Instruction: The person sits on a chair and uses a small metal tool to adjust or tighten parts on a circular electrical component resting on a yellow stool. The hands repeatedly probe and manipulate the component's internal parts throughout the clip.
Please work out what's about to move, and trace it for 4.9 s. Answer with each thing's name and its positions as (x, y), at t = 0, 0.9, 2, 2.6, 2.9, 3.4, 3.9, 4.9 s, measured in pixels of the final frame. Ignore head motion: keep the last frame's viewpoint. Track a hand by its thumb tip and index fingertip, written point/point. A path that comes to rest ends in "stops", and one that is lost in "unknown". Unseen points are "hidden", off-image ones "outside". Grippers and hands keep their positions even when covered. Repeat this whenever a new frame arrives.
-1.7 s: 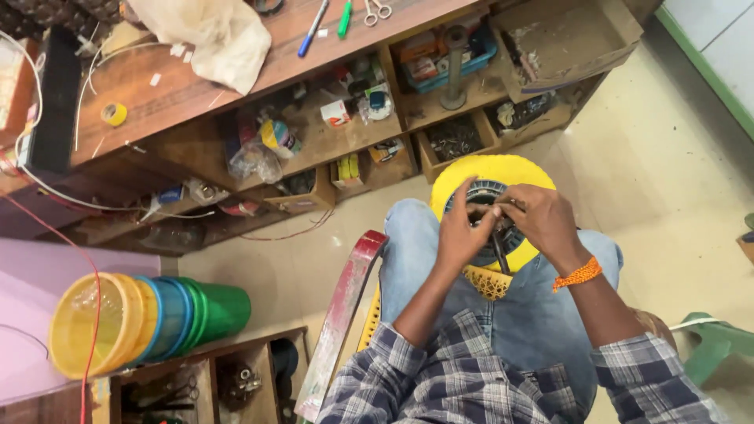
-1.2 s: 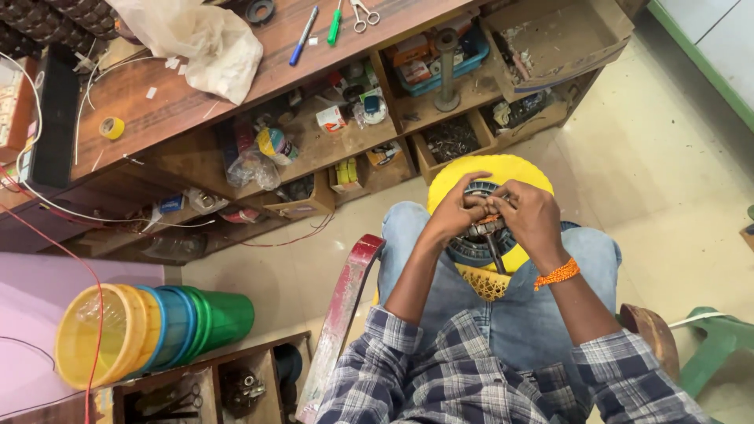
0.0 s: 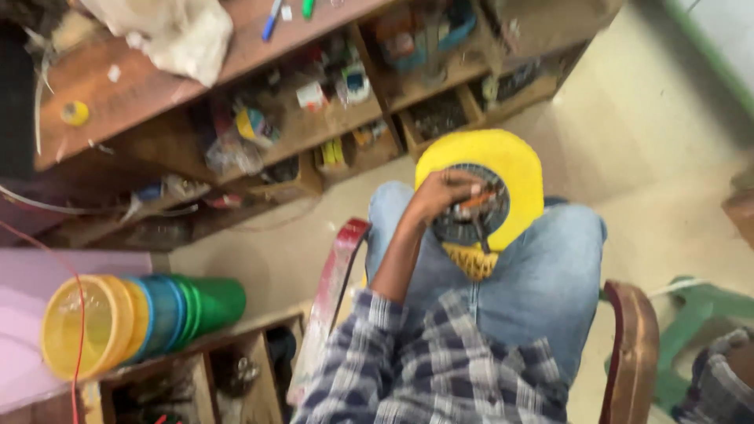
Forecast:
small thin metal tool: hidden (510, 271) (493, 186) (494, 244) (516, 253) (552, 221) (498, 172) (492, 230)
left hand: (484, 186)/(487, 181) (482, 171)/(488, 169) (464, 178)/(468, 178) (459, 201)/(463, 199) (458, 200)/(464, 198) (486, 217)/(478, 192) (490, 216)/(482, 194) (464, 199)/(457, 144)
right hand: outside (488, 266)/(496, 279) (479, 183)/(486, 181) (475, 237)/(476, 237) (498, 248)/(498, 250) (534, 214)/(535, 209) (487, 167)/(487, 165) (473, 225)/(479, 224)

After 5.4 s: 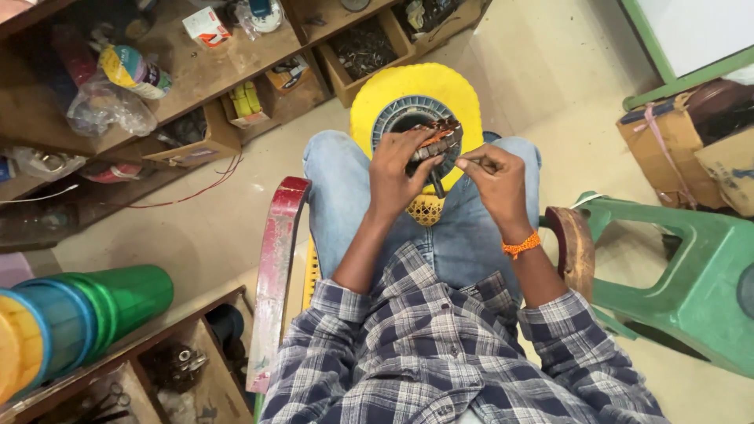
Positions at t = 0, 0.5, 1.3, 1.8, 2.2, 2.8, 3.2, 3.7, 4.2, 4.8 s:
small thin metal tool: (482, 163) (453, 125) (444, 167) (463, 181) (499, 151) (458, 125) (462, 134) (446, 114) (442, 111) (449, 161)
left hand: (440, 159)/(430, 127) (439, 157)/(427, 128) (413, 140)/(399, 78) (409, 145)/(415, 109) (440, 158)/(431, 130) (444, 155)/(434, 130) (445, 154)/(433, 128) (441, 154)/(428, 130) (432, 121)/(405, 63) (408, 137)/(393, 77)
right hand: (458, 162)/(461, 164) (435, 126)/(438, 123) (424, 166)/(432, 164) (447, 182)/(449, 186) (476, 151)/(481, 148) (439, 129)/(442, 125) (444, 138)/(446, 134) (429, 115)/(434, 114) (426, 112)/(428, 108) (428, 161)/(433, 156)

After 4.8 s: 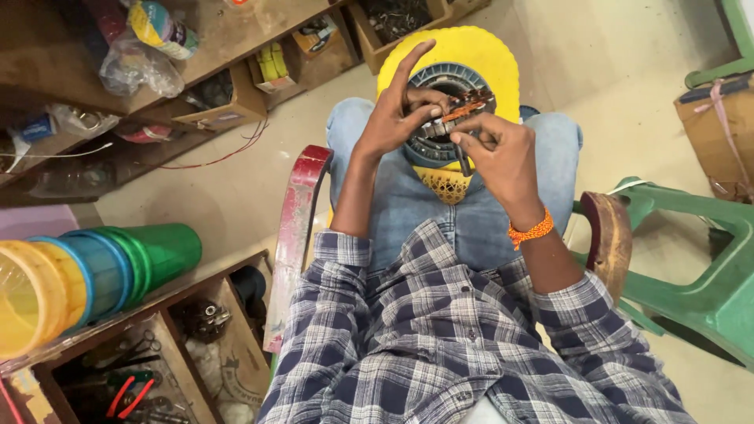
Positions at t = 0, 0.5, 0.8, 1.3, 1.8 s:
small thin metal tool: (478, 138) (495, 161) (519, 138) (497, 123) (486, 101)
left hand: (437, 109)/(425, 41) (456, 136)/(456, 91) (468, 135)/(462, 101) (466, 134)/(448, 108) (466, 135)/(449, 114)
right hand: (456, 136)/(462, 131) (475, 157)/(476, 158) (496, 138)/(501, 134) (477, 122)/(477, 117) (467, 101)/(467, 97)

